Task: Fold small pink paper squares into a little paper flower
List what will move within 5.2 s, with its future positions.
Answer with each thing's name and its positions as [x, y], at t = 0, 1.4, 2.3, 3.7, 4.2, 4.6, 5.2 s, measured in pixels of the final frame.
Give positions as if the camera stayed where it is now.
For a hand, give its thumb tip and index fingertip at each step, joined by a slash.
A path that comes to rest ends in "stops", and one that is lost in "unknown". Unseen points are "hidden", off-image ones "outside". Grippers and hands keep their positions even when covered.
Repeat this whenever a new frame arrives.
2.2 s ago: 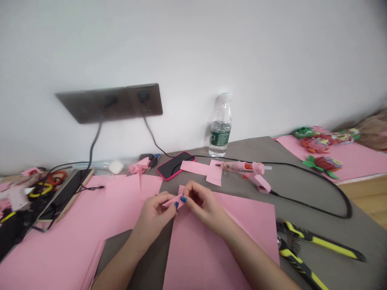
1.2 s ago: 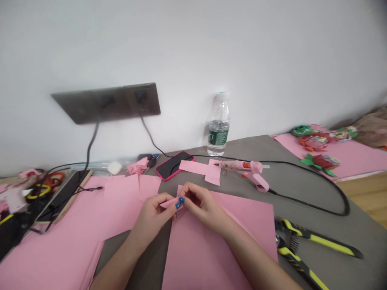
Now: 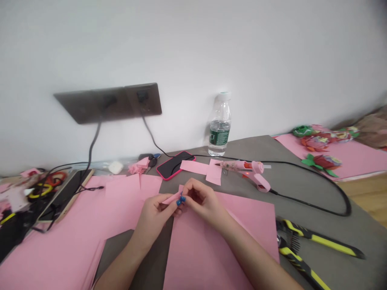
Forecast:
left hand: [181, 197]/[185, 201] [183, 203]/[182, 216] [184, 203]/[182, 208] [183, 199]/[181, 210] [180, 198]/[176, 218] [177, 195]/[176, 212] [174, 196]/[169, 210]
right hand: [181, 195]/[185, 198] [180, 195]/[186, 201] [183, 192]/[188, 201] [184, 193]/[189, 201] [185, 193]/[183, 193] [184, 198]/[182, 207] [184, 198]/[180, 201]

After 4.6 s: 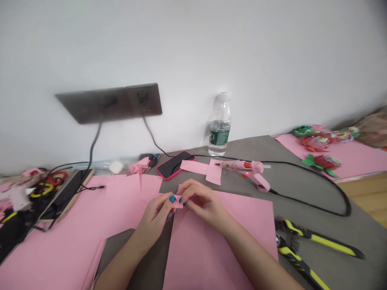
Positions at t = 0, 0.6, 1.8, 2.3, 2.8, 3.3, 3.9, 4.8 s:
left hand: [177, 195]/[176, 212] [174, 195]/[169, 210] [183, 202]/[181, 204] [177, 197]/[173, 198] [183, 198]/[181, 208] [177, 196]/[176, 214] [181, 202]/[181, 190] [182, 199]/[186, 192]
right hand: [184, 197]/[182, 206] [184, 197]/[180, 200] [183, 193]/[190, 204] [181, 196]/[186, 211] [182, 195]/[188, 214] [182, 194]/[187, 199] [181, 195]/[188, 209] [182, 194]/[182, 195]

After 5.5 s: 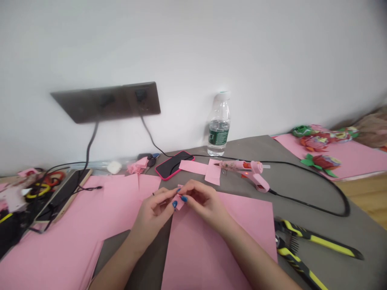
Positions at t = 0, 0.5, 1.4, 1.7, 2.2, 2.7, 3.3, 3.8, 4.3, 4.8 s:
small folded pink paper square: [178, 201] [178, 201] [175, 200] [176, 200] [179, 202] [180, 203] [178, 211] [175, 199] stops
left hand: [179, 199]/[185, 191] [173, 199]/[182, 194] [178, 195]/[177, 195] [179, 197]/[176, 196] [179, 199]/[176, 202] [184, 199]/[182, 206] [181, 201]/[174, 219] [177, 194]/[174, 210] [176, 195]/[176, 207] [174, 193]/[176, 205]
right hand: [181, 194]/[179, 196] [185, 197]/[176, 193] [182, 196]/[178, 202] [180, 197]/[177, 201] [179, 194]/[182, 198] [183, 194]/[186, 204] [179, 200]/[185, 211] [178, 207]/[179, 201] [178, 204]/[179, 206] [177, 204]/[183, 208]

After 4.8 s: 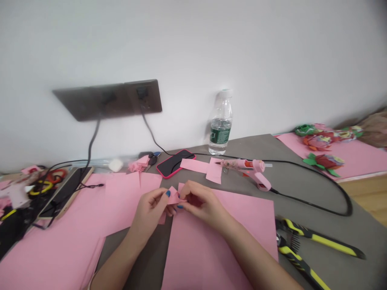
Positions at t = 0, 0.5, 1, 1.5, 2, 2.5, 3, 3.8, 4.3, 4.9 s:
left hand: [175, 191]/[177, 203] [179, 194]/[178, 206] [181, 193]/[184, 204] [179, 192]/[177, 206] [180, 193]/[177, 204] [178, 193]/[173, 206] [176, 194]/[177, 199] [169, 196]/[173, 193] [170, 199]/[176, 201] [177, 195]/[178, 193]
right hand: [178, 202]/[184, 206] [177, 201]/[185, 205] [182, 195]/[187, 199] [180, 200]/[184, 203] [179, 198]/[184, 201] [180, 193]/[185, 200] [181, 194]/[185, 195] [179, 201]/[183, 209] [180, 202]/[181, 211] [180, 196]/[185, 204]

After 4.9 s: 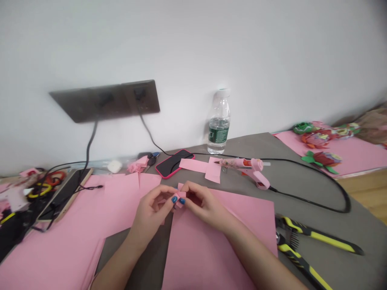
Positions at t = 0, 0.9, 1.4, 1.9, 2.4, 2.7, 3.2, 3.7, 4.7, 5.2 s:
small folded pink paper square: [179, 199] [178, 198] [180, 201] [180, 201] [178, 200] [178, 200] [178, 193] [176, 193] stops
left hand: [176, 195]/[177, 193] [176, 195]/[177, 199] [179, 197]/[177, 206] [177, 198]/[173, 210] [180, 202]/[169, 213] [180, 202]/[171, 213] [171, 189]/[176, 193] [178, 196]/[175, 187] [175, 191]/[178, 189] [176, 192]/[179, 193]
right hand: [179, 196]/[184, 204] [180, 194]/[183, 201] [180, 193]/[178, 196] [179, 196]/[178, 198] [180, 194]/[188, 206] [181, 194]/[189, 204] [185, 189]/[186, 193] [182, 193]/[186, 193] [180, 195]/[175, 192] [184, 191]/[181, 198]

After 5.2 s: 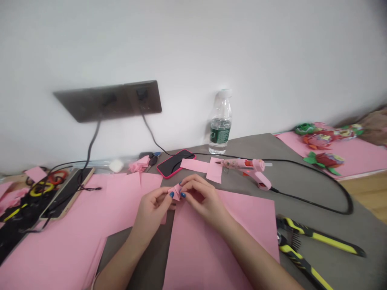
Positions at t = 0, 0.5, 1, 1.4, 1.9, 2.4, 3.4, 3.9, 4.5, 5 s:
left hand: [177, 192]/[180, 193] [178, 191]/[178, 193] [177, 194]/[179, 198] [175, 193]/[178, 197] [175, 193]/[177, 198] [176, 194]/[178, 201] [174, 198]/[182, 195] [175, 193]/[177, 200] [175, 189]/[173, 201] [178, 193]/[184, 200]
right hand: [185, 191]/[182, 197] [183, 192]/[183, 198] [181, 194]/[185, 198] [181, 193]/[183, 197] [181, 194]/[184, 197] [185, 195]/[182, 199] [187, 197]/[187, 199] [186, 197]/[186, 197] [180, 199]/[182, 202] [180, 197]/[187, 202]

